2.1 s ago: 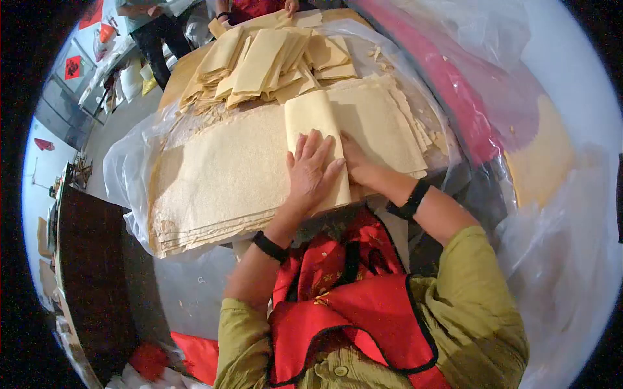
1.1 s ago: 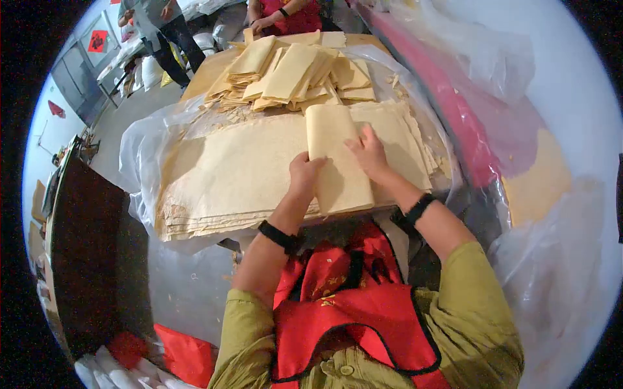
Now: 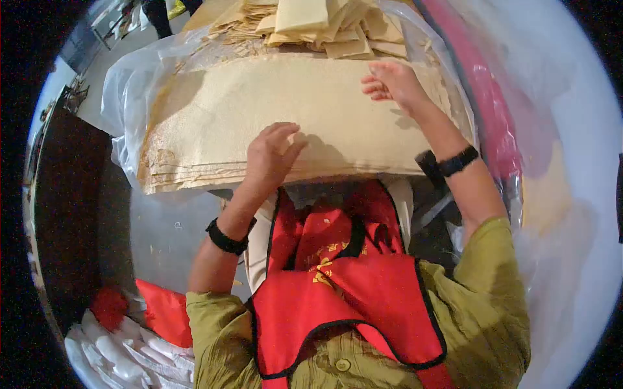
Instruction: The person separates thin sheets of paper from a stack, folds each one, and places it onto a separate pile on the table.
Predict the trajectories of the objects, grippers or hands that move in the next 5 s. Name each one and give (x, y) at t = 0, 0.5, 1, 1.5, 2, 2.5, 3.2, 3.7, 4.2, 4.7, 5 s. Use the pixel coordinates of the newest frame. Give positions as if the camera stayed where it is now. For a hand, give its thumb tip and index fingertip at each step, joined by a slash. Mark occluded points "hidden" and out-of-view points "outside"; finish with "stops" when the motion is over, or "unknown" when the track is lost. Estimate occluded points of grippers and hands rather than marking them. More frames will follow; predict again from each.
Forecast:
yellow paper sheet with a slit: (302, 107) (302, 107) (302, 107) (302, 107) (358, 106) (343, 102) (340, 107) (282, 99) (269, 110) (264, 103) (276, 93)
left hand: (299, 143)/(293, 129) (369, 162)/(371, 147) (415, 162)/(412, 148) (429, 165)/(425, 146) (437, 143)/(431, 140) (421, 126)/(420, 131) (414, 111)/(411, 117) (172, 134)/(177, 129) (223, 48)/(234, 44) (259, 135)/(289, 137) (187, 125)/(204, 115)
right hand: (373, 65)/(369, 68) (453, 154)/(451, 154) (455, 161)/(450, 161) (458, 155)/(454, 149) (451, 137)/(451, 127) (437, 136)/(441, 129) (432, 137)/(437, 139) (435, 141)/(439, 143) (368, 160)/(377, 136) (361, 88)/(345, 93) (361, 105)/(347, 109)

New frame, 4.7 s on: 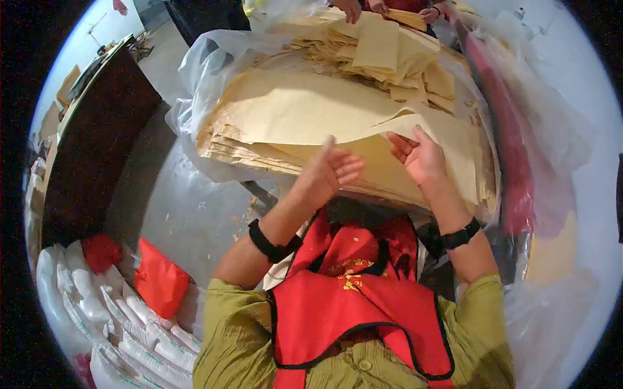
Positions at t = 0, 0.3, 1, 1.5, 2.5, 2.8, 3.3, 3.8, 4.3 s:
yellow paper sheet with a slit: (341, 115) (346, 113) (335, 103) (327, 98) (357, 3) (355, 121) (356, 130) (343, 136) (311, 137)
left hand: (332, 138)/(353, 149) (265, 110)/(281, 109) (270, 80)/(274, 89) (305, 131)/(291, 119) (293, 108)/(298, 101) (266, 132)/(285, 127) (244, 129)/(248, 124) (245, 154)/(246, 148) (273, 154)/(278, 153)
right hand: (418, 126)/(405, 127) (414, 140)/(402, 141) (328, 134)/(332, 101) (342, 78)/(338, 75) (405, 19)/(401, 24) (305, 156)/(303, 147) (442, 155)/(453, 145) (464, 147)/(464, 146) (320, 106)/(326, 107)

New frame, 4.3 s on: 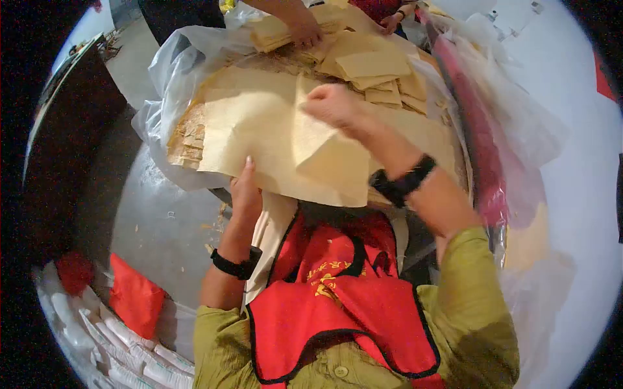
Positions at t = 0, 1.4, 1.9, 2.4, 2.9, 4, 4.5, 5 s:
yellow paper sheet with a slit: (287, 141) (320, 125) (328, 134) (326, 136) (341, 130) (343, 146) (351, 88) (370, 55)
left hand: (251, 160)/(254, 158) (294, 168)/(309, 149) (310, 176)/(317, 158) (311, 130)/(302, 124) (371, 150)/(366, 129) (333, 128)/(335, 125) (306, 89)/(314, 93) (233, 138)/(229, 130)
right hand: (303, 109)/(307, 110) (348, 183)/(350, 158) (346, 158)/(352, 129) (341, 162)/(347, 132) (349, 155)/(345, 143) (365, 165)/(359, 158) (376, 125)/(377, 127) (385, 131)/(380, 128)

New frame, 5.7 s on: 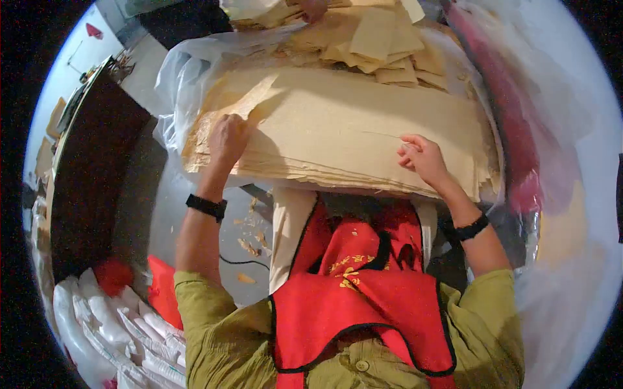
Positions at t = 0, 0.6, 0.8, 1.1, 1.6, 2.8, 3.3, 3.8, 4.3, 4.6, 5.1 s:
torn paper scrap: (251, 102) (236, 62) (212, 86) (169, 72) (238, 5) (314, 121) stops
large yellow paper sheet: (341, 122) (341, 122) (341, 122) (341, 122) (341, 122) (470, 152) (478, 150) (417, 119) (372, 121) (377, 124) (353, 115)
left hand: (242, 122)/(237, 122) (208, 58)/(212, 51) (175, 73)/(180, 67) (141, 65)/(136, 61) outside (451, 197)/(455, 180) (453, 165)/(453, 165) (450, 150)/(442, 149) (330, 114)/(335, 115) (392, 70)/(395, 79) (387, 171)/(391, 171)
right hand: (406, 146)/(401, 139) (405, 141)/(401, 137) (403, 141)/(400, 137) (403, 142)/(401, 139) (403, 150)/(401, 142) (473, 189)/(479, 178) (481, 178)/(482, 171) (448, 174)/(448, 163) (438, 165)/(437, 155) (397, 174)/(406, 153) (409, 130)/(393, 129)

